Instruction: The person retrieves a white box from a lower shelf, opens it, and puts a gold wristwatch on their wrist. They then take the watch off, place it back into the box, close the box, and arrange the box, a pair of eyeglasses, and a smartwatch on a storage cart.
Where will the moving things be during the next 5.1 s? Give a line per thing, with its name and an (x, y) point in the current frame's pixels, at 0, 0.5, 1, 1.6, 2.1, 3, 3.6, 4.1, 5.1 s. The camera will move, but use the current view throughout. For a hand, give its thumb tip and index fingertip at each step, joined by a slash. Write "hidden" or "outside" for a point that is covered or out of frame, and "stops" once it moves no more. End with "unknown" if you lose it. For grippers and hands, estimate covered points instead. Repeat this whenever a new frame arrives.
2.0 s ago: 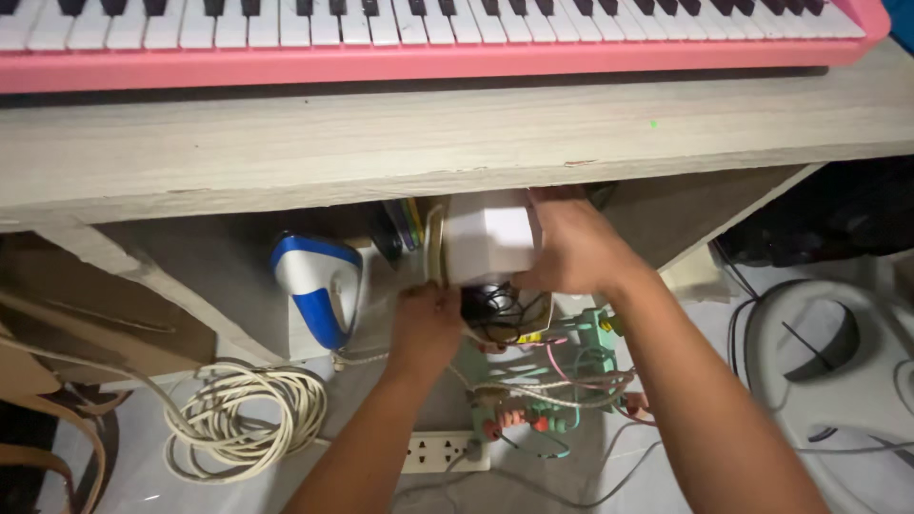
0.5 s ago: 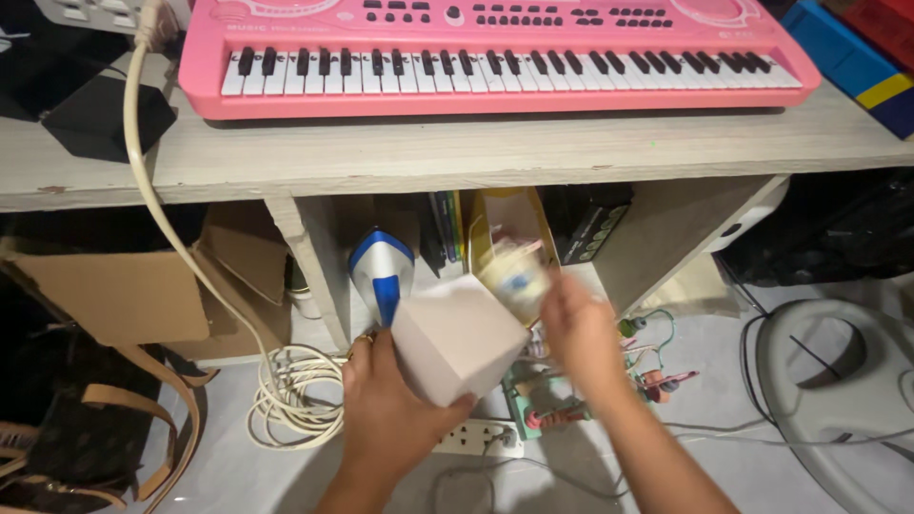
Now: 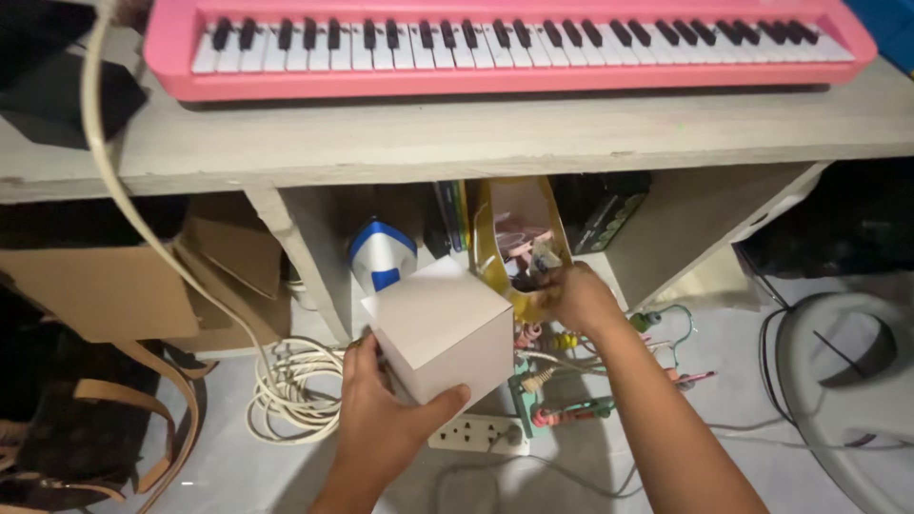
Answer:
white cardboard box: (443, 334) (439, 329) (439, 337) (415, 352) (394, 361) (389, 380) (206, 483) outside hidden
yellow paper bag: (520, 251) (524, 219) (515, 217) (538, 238) stops
green wire bead maze toy: (593, 371) (593, 371) (593, 371) (588, 375) (582, 349) (544, 277) (573, 318) stops
left hand: (462, 393)/(375, 328) (455, 387)/(383, 321) (455, 397)/(384, 330) (438, 396)/(361, 353) (413, 424)/(361, 367) (409, 428)/(347, 371) outside/(203, 475) outside unknown
right hand: (541, 304)/(549, 289) (558, 200)/(561, 202) (544, 218)/(556, 215) (612, 408)/(620, 327) (610, 307)/(613, 302) (536, 237)/(540, 233) (358, 364)/(336, 321) unknown

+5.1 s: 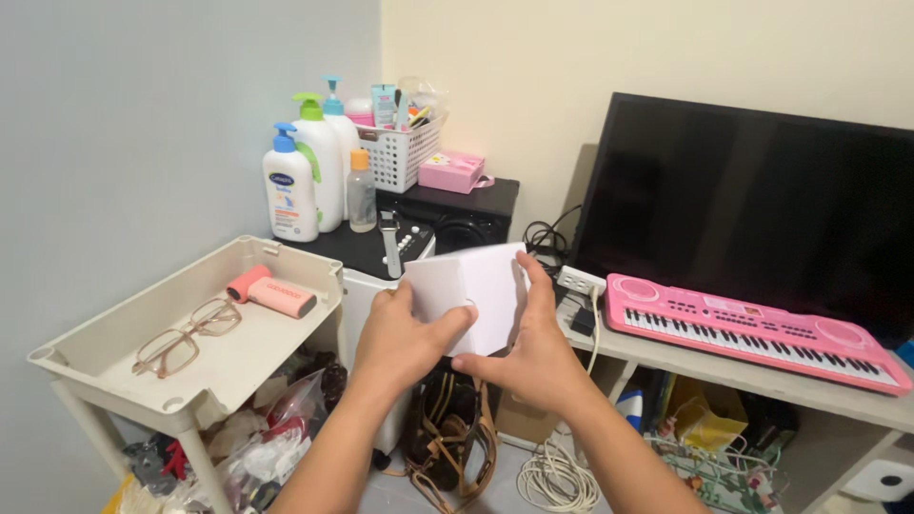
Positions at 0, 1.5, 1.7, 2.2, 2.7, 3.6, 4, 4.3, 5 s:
white cardboard box: (468, 300) (444, 268) (466, 283) (484, 307) (477, 314) (477, 325) (472, 329) stops
left hand: (470, 312)/(416, 287) (389, 260)/(395, 251) (431, 246)/(443, 235) (485, 270)/(470, 265) (453, 334)/(431, 329) (441, 333)/(442, 326) (437, 334)/(439, 340) (433, 342)/(440, 343) (436, 324)/(441, 329)
right hand: (459, 366)/(525, 254) (459, 304)/(502, 253) (473, 320)/(515, 271) (484, 327)/(522, 300) (481, 362)/(533, 302) (502, 352)/(518, 323) (492, 358)/(511, 320) stops

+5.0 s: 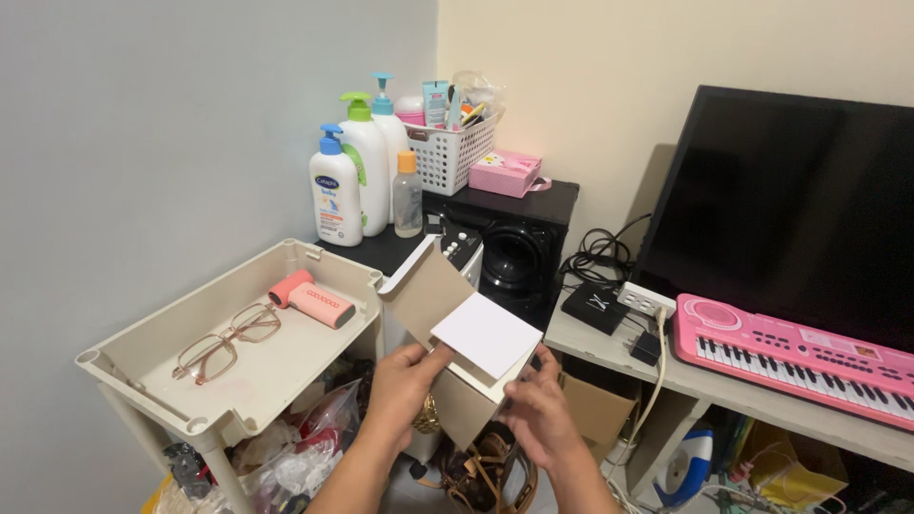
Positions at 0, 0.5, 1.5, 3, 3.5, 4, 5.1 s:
white cardboard box: (483, 357) (481, 380) (469, 373) (499, 369) (487, 316) (452, 315) (541, 245)
cream watch box lid: (483, 383) (481, 377) hidden hidden (530, 399) (583, 373) (607, 284)
cream watch box base: hidden hidden hidden hidden hidden (585, 326) (616, 243)
gold wristwatch: (426, 415) (417, 416) hidden hidden hidden (455, 405) (542, 324)
left hand: (445, 347)/(453, 351) (434, 330)/(438, 329) (457, 321)/(440, 339) (499, 362)/(440, 328) (443, 285)/(430, 299) (392, 335)/(431, 331) (487, 267)/(527, 264)
right hand: (512, 388)/(534, 343) (535, 337)/(484, 345) (505, 393)/(509, 362) (518, 361)/(475, 354) (543, 377)/(527, 368) (637, 361)/(579, 331) (656, 273)/(616, 242)

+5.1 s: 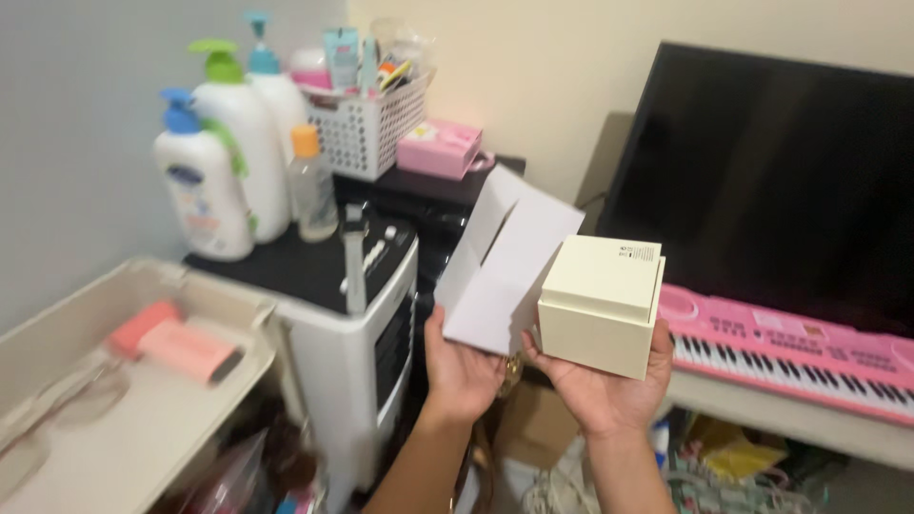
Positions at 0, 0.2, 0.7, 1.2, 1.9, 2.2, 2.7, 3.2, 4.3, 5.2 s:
white cardboard box: (500, 268) (511, 155) (490, 136) (524, 231) stops
cream watch box lid: (597, 334) (579, 220) (538, 159) (522, 237) outside hidden hidden hidden hidden hidden
cream watch box base: (604, 278) (589, 206) (545, 159) (495, 235) outside outside outside outside outside outside
gray watch cushion: hidden hidden hidden hidden hidden hidden (356, 469) outside outside outside
gold wristwatch: (511, 371) (516, 302) (494, 287) (475, 338) outside outside outside outside hidden (437, 511)
left hand: (437, 307)/(486, 293) (450, 249)/(495, 243) (450, 235)/(482, 249) (488, 281)/(494, 286) (351, 475)/(394, 426) outside/(359, 455) outside/(333, 507) outside outside outside
right hand: (663, 321)/(602, 274) (654, 258)/(600, 218) (595, 208)/(560, 190) (568, 276)/(537, 264) (447, 439)/(469, 331) (407, 477)/(415, 361) (420, 491)/(425, 339) (516, 371)/(423, 350) (368, 423)/(362, 390) (447, 475)/(437, 461)

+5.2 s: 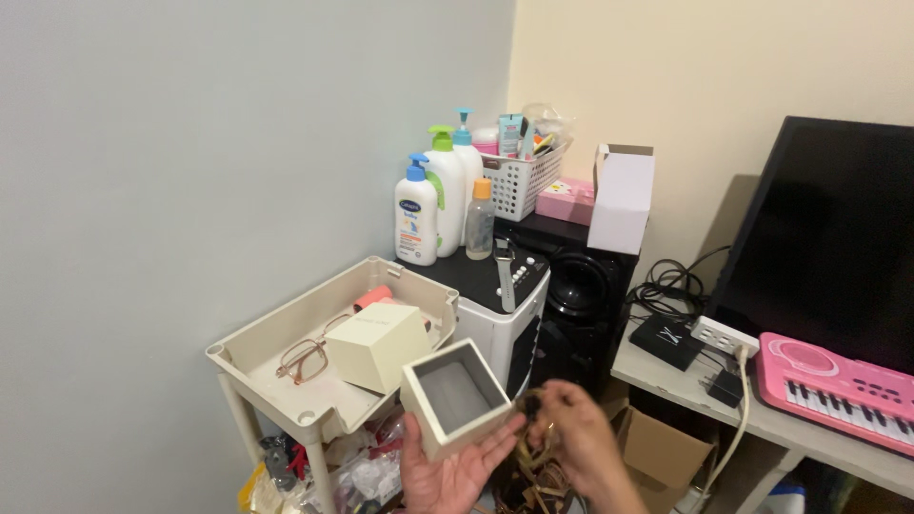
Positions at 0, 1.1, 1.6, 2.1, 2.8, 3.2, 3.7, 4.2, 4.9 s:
cream watch box base: (456, 397) (481, 367) (462, 355) (313, 301) (285, 341) stops
gray watch cushion: (457, 394) hidden hidden (479, 340) (434, 362) (433, 366) (451, 395) (436, 433) (460, 455)
gold wristwatch: (537, 417) (473, 449) (492, 419) (477, 397) (474, 359) (500, 364) (541, 357) (523, 401) (515, 391)
left hand: (405, 419)/(479, 387) (497, 383)/(438, 318) (472, 397)/(421, 302) (333, 318)/(281, 294) (400, 339)/(359, 310) (427, 358)/(400, 329) (430, 381)/(434, 362) (429, 396)/(455, 385) (485, 415)/(519, 398)
right hand: (548, 392)/(541, 387) (533, 372)/(479, 368) (518, 347)/(485, 351) (517, 318)/(475, 320) (430, 378)/(468, 315) (487, 373)/(495, 311) (535, 356)/(527, 328) (528, 415)/(505, 367) (523, 376)/(525, 360)

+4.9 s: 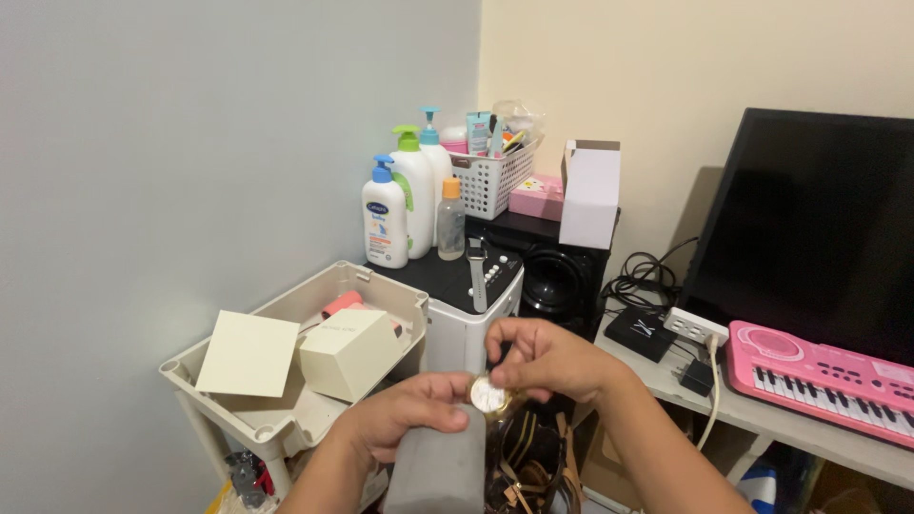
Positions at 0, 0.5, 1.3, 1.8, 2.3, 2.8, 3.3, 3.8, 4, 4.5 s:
gray watch cushion: (437, 463) (427, 460) (427, 456) (431, 461) (464, 456) (473, 476) (424, 439) (402, 415) (424, 406) (470, 406)
gold wristwatch: (491, 394) (497, 372) (483, 351) (483, 354) (479, 343) (478, 365) (497, 385) (488, 387) (493, 405) (495, 460)
left hand: (460, 421)/(496, 401) (455, 381)/(471, 404) (470, 367)/(490, 402) (467, 379)/(496, 362) (486, 384)/(501, 345) (484, 412)/(494, 362) (399, 411)/(409, 405) (387, 403)/(400, 393) (387, 383)/(417, 378) (441, 373)/(480, 385)
right hand: (498, 379)/(501, 362) (552, 375)/(536, 342) (487, 355)/(488, 335) (505, 319)/(493, 336) (499, 336)/(481, 333) (471, 390)/(471, 340) (493, 416)/(489, 351) (496, 406)/(476, 370) (506, 390)/(481, 386) (495, 387)/(482, 377)

